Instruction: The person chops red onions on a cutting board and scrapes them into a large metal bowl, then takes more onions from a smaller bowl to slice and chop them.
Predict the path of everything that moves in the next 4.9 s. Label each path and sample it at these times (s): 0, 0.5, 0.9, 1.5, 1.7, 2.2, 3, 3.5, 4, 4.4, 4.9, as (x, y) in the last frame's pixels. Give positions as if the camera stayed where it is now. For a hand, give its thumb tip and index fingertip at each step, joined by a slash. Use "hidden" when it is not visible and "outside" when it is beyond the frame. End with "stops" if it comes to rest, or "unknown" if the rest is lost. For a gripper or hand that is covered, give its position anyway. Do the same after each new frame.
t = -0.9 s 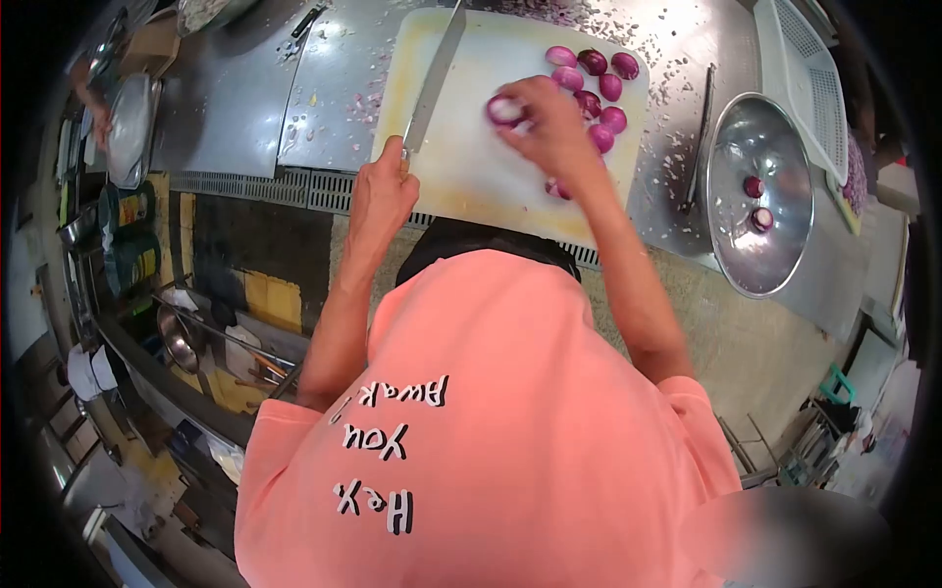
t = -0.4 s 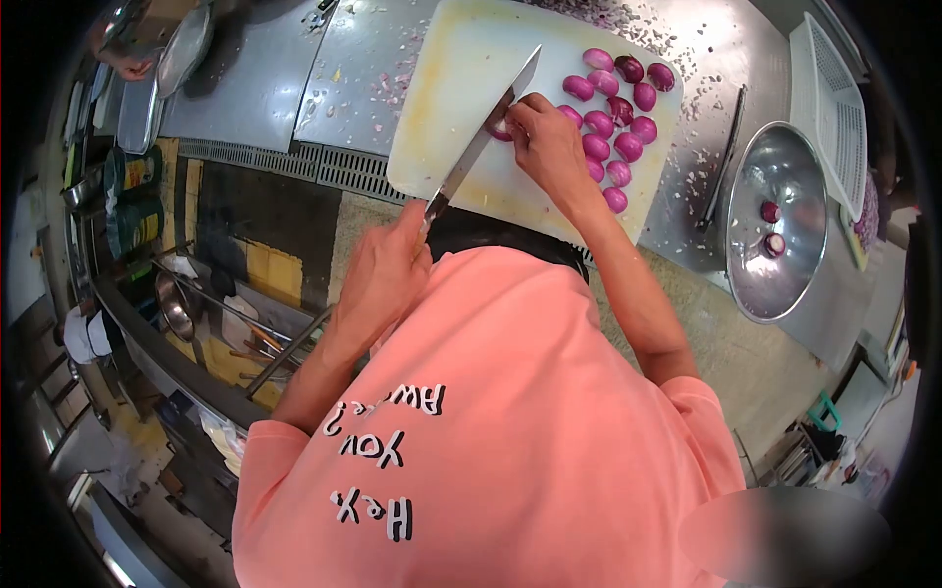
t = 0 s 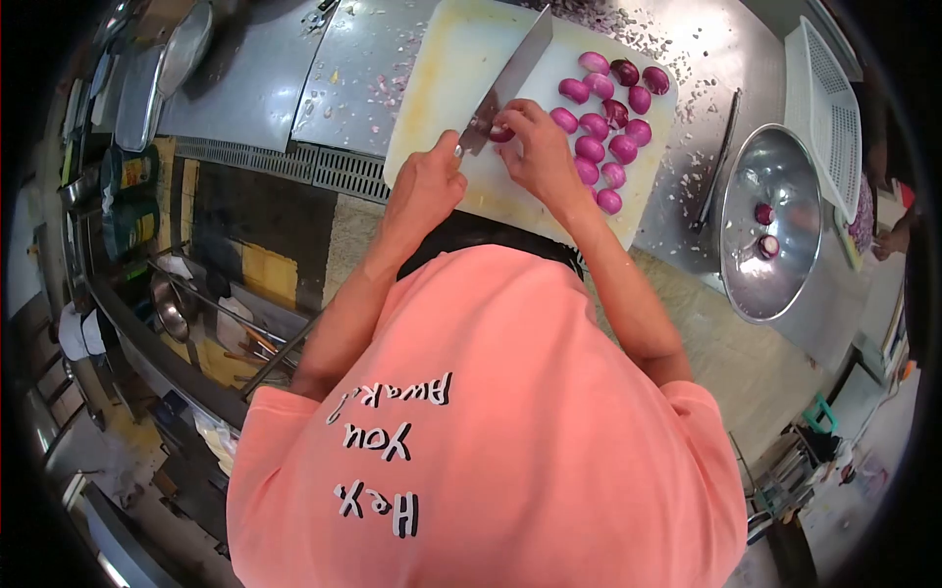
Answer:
large kitchen knife: (505, 85) (490, 101) (507, 96) (518, 97) (522, 97) (468, 86) (439, 90) (487, 93) (503, 84) (506, 88) (453, 72)
peeled red onion: (500, 131) (479, 157) (482, 159) (486, 156) (487, 157) (481, 156) (560, 143) stops
red onion half: hidden (460, 106) (460, 106) (460, 106) (460, 106) (460, 106) (477, 131) (469, 153) (474, 155) (476, 155) (511, 160)
left hand: (458, 170)/(452, 149) (446, 199)/(439, 174) (459, 183)/(455, 168) (470, 183)/(466, 164) (470, 188)/(468, 164) (434, 186)/(423, 159) (414, 185)/(405, 161) (450, 191)/(444, 168) (461, 177)/(452, 150) (466, 190)/(456, 168) (429, 161)/(417, 143)
right hand: (505, 139)/(499, 123) (494, 156)/(486, 148) (497, 157)/(490, 153) (502, 160)/(500, 155) (503, 156)/(502, 151) (486, 157)/(490, 144) (480, 138)/(475, 128) (487, 154)/(481, 150) (494, 154)/(488, 150) (496, 152)/(493, 151) (472, 177)/(469, 167)

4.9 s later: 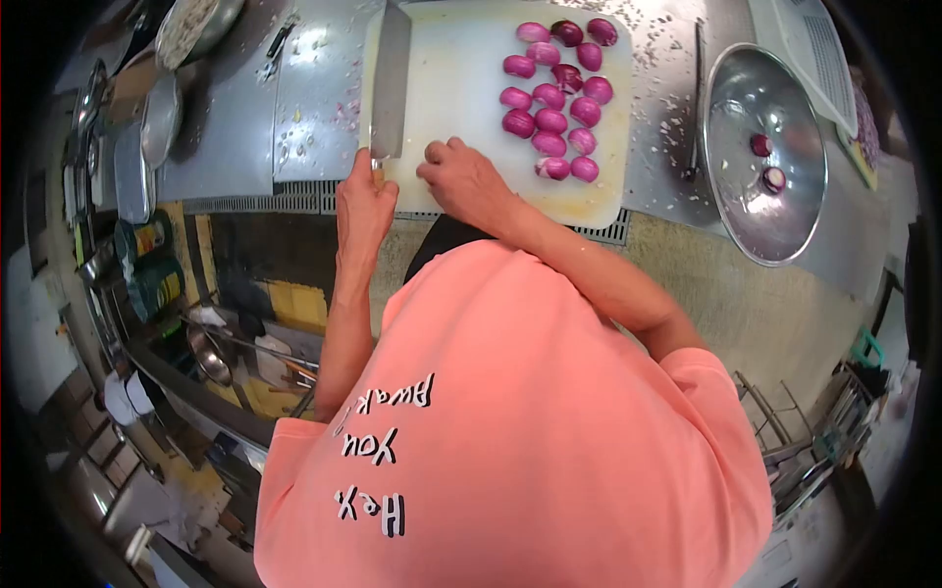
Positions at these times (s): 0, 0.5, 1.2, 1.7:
large kitchen knife: (390, 85) (396, 84) (396, 78) (414, 127)
red onion half: (476, 152) (512, 149) (512, 149) hidden
red onion with white cut end: (774, 178) (774, 178) (543, 75) (438, 111)
left hand: (391, 175)/(377, 161) (392, 180)/(384, 163) (391, 173)/(382, 147) (389, 234)/(377, 206)
right hand: (437, 179)/(432, 170) (735, 107)/(742, 89) (529, 88)/(538, 47) (453, 101)/(447, 95)

